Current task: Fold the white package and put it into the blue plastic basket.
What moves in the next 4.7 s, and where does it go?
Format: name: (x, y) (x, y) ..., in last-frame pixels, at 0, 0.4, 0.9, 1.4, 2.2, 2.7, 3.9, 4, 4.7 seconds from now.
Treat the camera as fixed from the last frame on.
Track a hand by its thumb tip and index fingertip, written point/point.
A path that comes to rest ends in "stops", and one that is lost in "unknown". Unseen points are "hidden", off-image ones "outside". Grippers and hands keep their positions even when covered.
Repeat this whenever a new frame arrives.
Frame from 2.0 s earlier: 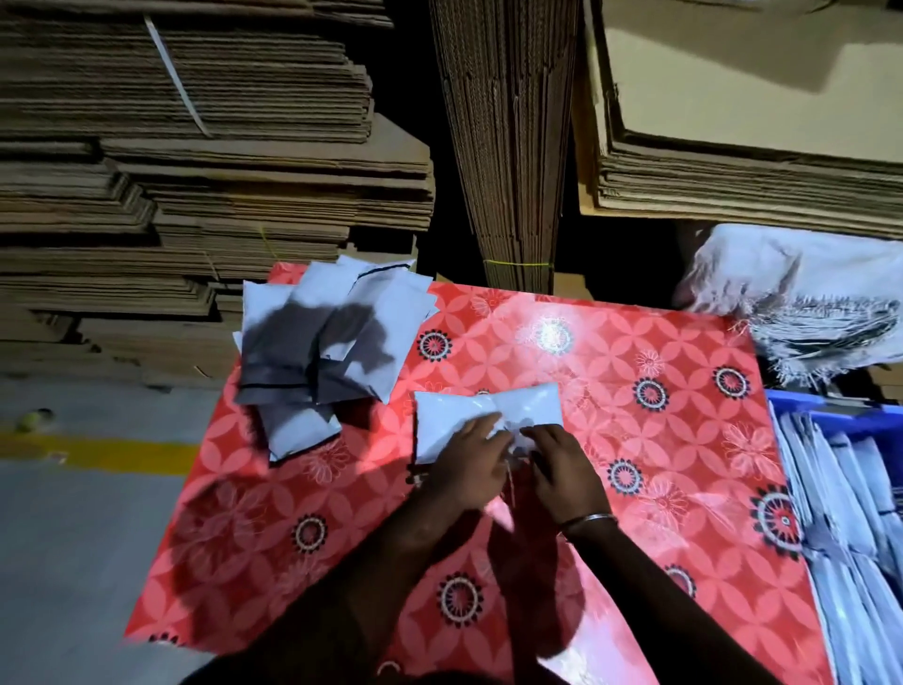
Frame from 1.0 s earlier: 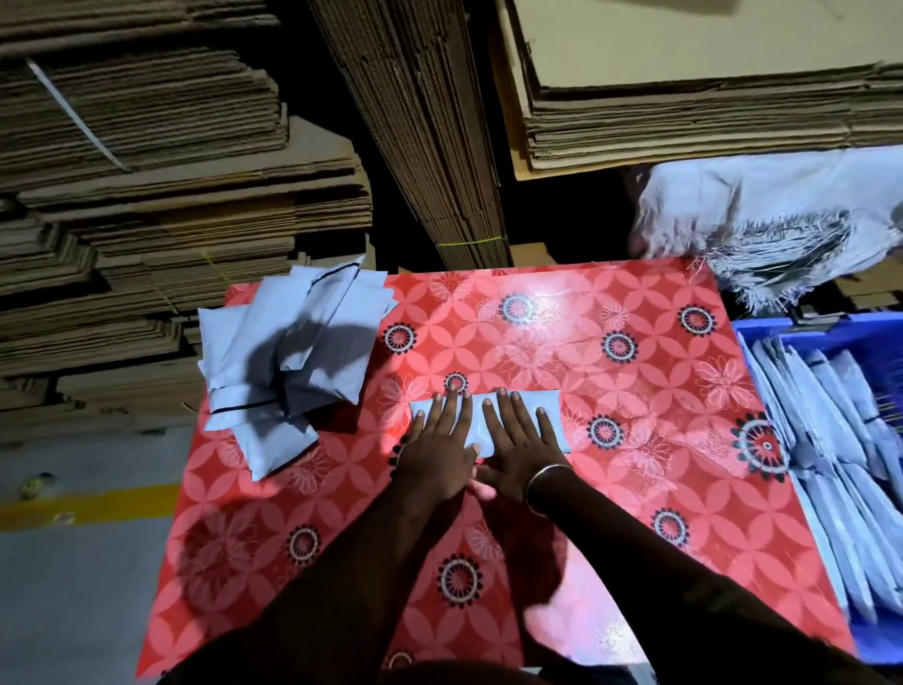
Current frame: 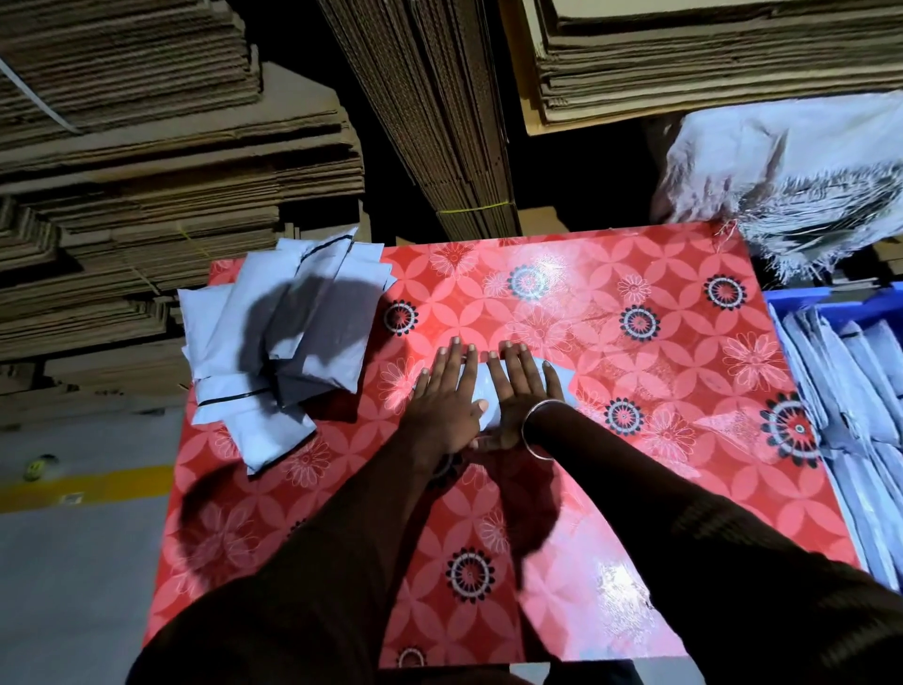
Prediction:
white plastic mailer package: (497, 397) (497, 407) (498, 414) (498, 413) (495, 416) (494, 415) (535, 493) (552, 460) (580, 469)
left hand: (482, 400)/(471, 347) (484, 425)/(473, 367) (485, 437)/(477, 386) (484, 432)/(477, 385) (471, 388)/(458, 350) (471, 387)/(456, 350) (512, 505)/(496, 466) (518, 475)/(509, 460) (558, 476)/(555, 442)
right hand: (471, 442)/(496, 353) (478, 468)/(502, 373) (474, 488)/(504, 389) (485, 485)/(499, 391) (492, 386)/(496, 346) (491, 385)/(497, 344) (581, 494)/(593, 465) (604, 473)/(612, 454) (616, 470)/(616, 443)

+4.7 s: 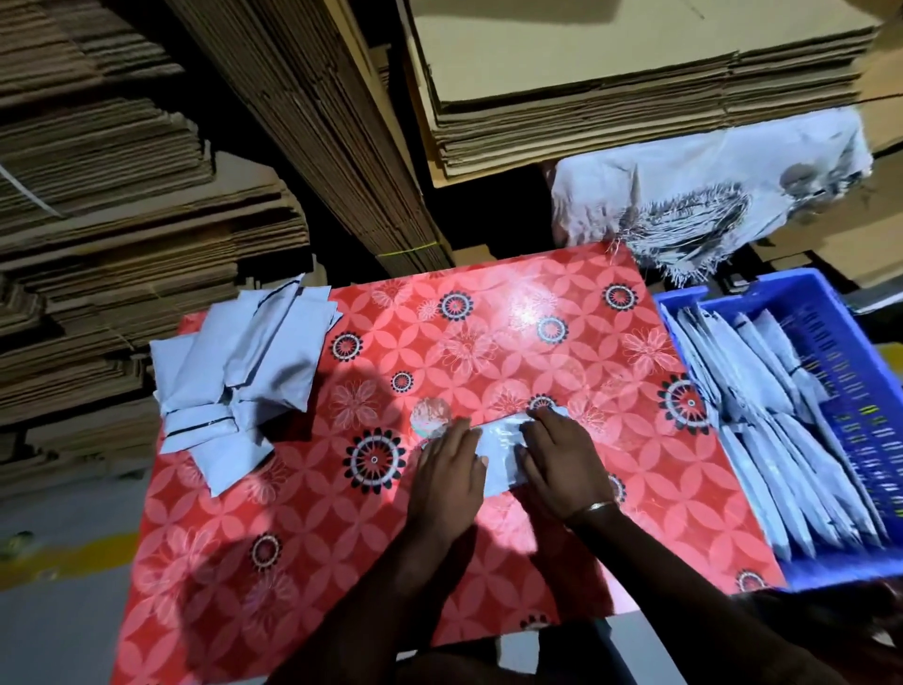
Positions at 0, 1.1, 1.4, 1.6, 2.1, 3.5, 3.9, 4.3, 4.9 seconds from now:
white plastic mailer package: (498, 452) (498, 453) (510, 452) (518, 448) (574, 457) (738, 358) (758, 344) hidden hidden
left hand: (478, 460)/(477, 433) (479, 471)/(469, 422) (484, 470)/(473, 420) (488, 470)/(471, 418) (577, 455)/(564, 425) (735, 333)/(739, 342) (739, 324)/(738, 337) (606, 359)/(619, 365) (335, 452)/(349, 445)
right hand: (528, 448)/(528, 427) (504, 453)/(515, 407) (547, 454)/(572, 405) (564, 464)/(561, 445) (581, 449)/(588, 424) (739, 342)/(729, 341) (772, 312)/(764, 339) (688, 297)/(671, 327) (373, 405)/(389, 423)

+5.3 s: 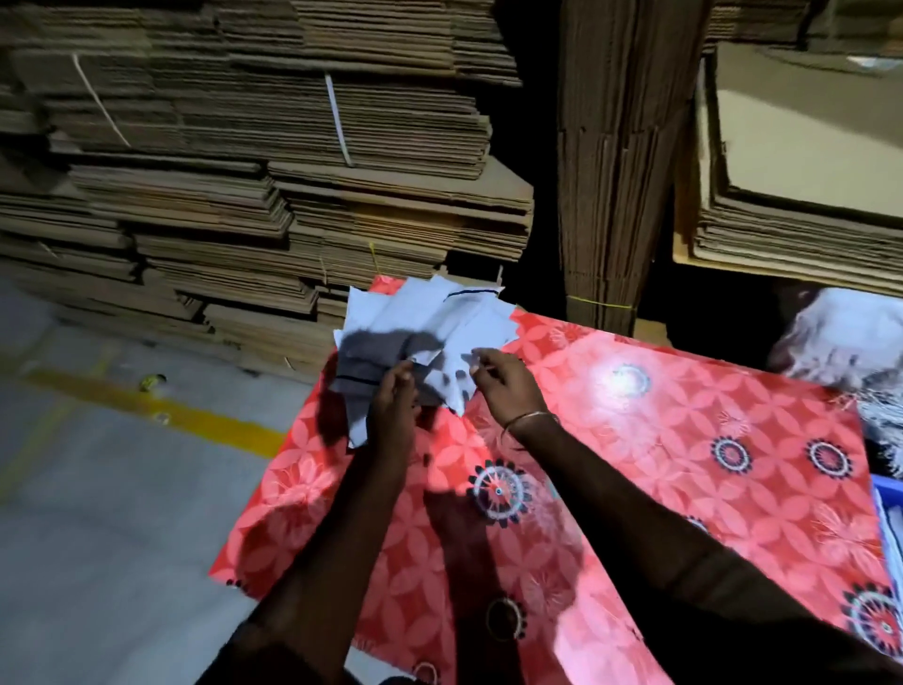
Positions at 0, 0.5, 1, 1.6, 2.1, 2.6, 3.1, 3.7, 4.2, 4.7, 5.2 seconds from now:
white mailer package with black stripe: (443, 325) (448, 330) (548, 344) (708, 537) (696, 533) (695, 538) (693, 535) (696, 538) (731, 510) (721, 508) (718, 509)
left hand: (415, 374)/(416, 367) (437, 376)/(424, 336) (486, 388)/(504, 367) (638, 582)/(654, 549) (695, 517)/(684, 478) (689, 515)/(689, 476) (688, 521)/(686, 476) (668, 529)/(662, 497) (689, 536)/(688, 512) (724, 485)/(723, 449) (720, 486)/(718, 450)
right hand: (474, 371)/(471, 360) (468, 330)/(452, 306) (555, 368)/(544, 341) (710, 588)/(697, 539) (709, 524)/(711, 486) (707, 524)/(712, 482) (724, 531)/(725, 491) (770, 535)/(762, 513) (805, 566)/(805, 555) (740, 488)/(745, 449) (738, 486)/(743, 449)

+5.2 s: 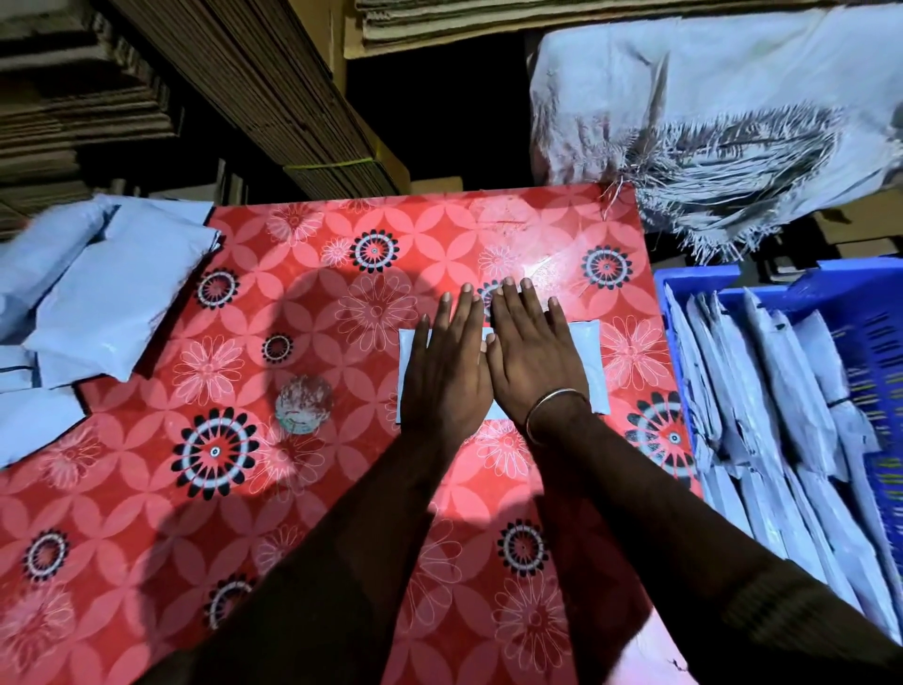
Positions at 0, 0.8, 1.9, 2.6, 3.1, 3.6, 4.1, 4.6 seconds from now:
white mailer package with black stripe: (501, 371) (491, 373) (504, 372) (594, 475) (836, 512) outside (796, 387) (843, 371)
left hand: (480, 345)/(473, 301) (457, 350)/(423, 300) (466, 345)/(444, 297) (605, 438)/(571, 433) (833, 459)/(820, 461) outside (831, 360)/(790, 334) (814, 336)/(769, 310)
right hand: (499, 337)/(503, 290) (513, 345)/(542, 292) (562, 468)/(566, 412) (665, 505)/(641, 440) (868, 518)/(853, 460) outside/(890, 394) (807, 380)/(795, 367) (888, 316)/(838, 324)

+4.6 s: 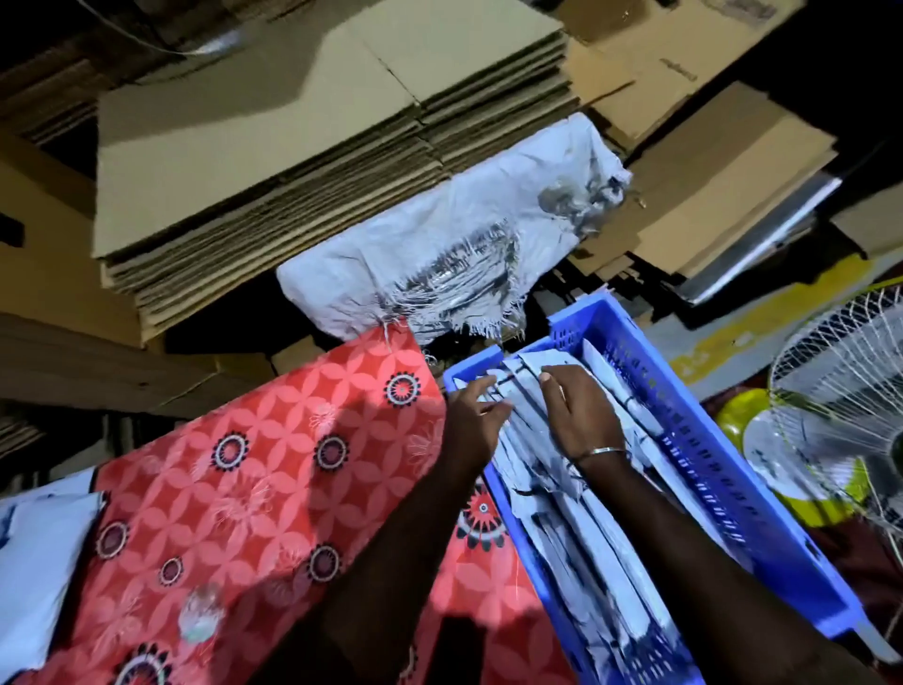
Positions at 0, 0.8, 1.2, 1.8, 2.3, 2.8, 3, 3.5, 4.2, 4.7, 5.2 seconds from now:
white plastic mailer package: (39, 572) (39, 572) (79, 560) (135, 540) (301, 548) (339, 553) (332, 554) (357, 547) (361, 549) (350, 548) (347, 552)
left hand: (513, 406)/(501, 386) outside outside outside/(5, 629) (133, 599)/(180, 605) (196, 598)/(223, 594) (211, 596)/(221, 569) (269, 577)/(262, 532) (272, 574)/(261, 530) (275, 574)/(260, 532) (274, 580)/(241, 540)
right hand: (548, 374)/(541, 381) (74, 664)/(101, 652) (45, 648)/(50, 620) (1, 662)/(21, 646) (194, 664)/(187, 644) (257, 654)/(229, 649) (262, 594)/(268, 569) (285, 566)/(284, 522) (288, 560)/(284, 517) (290, 566)/(289, 516) (311, 559)/(322, 500)

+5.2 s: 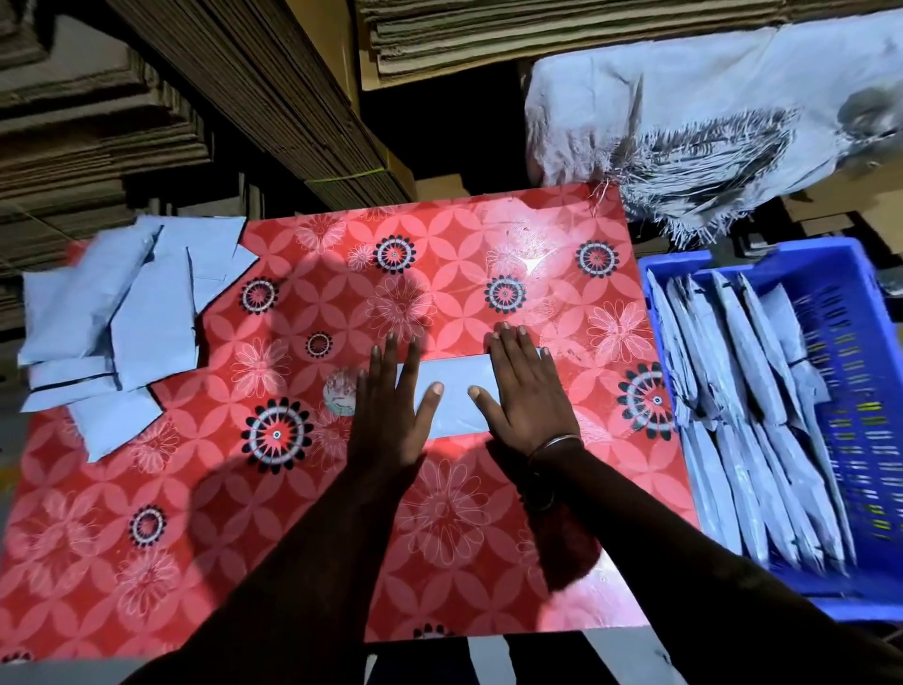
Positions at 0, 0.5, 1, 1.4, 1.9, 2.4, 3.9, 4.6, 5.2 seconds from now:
white plastic mailer package: (463, 395) (467, 394) (459, 398) (484, 422) (543, 382) (509, 385) (505, 379) (505, 384) (493, 385)
left hand: (436, 389)/(414, 341) (422, 388)/(406, 343) (434, 390)/(401, 352) (450, 436)/(424, 397) (459, 412)/(476, 406) (446, 421)/(454, 419) (477, 362)/(462, 325) (474, 365)/(454, 328) (461, 374)/(427, 328)
right hand: (479, 384)/(498, 335) (500, 382)/(516, 333) (502, 392)/(527, 335) (536, 416)/(540, 369) (609, 401)/(610, 377) (559, 399)/(560, 370) (494, 359)/(498, 320) (496, 363)/(505, 321) (522, 361)/(536, 311)

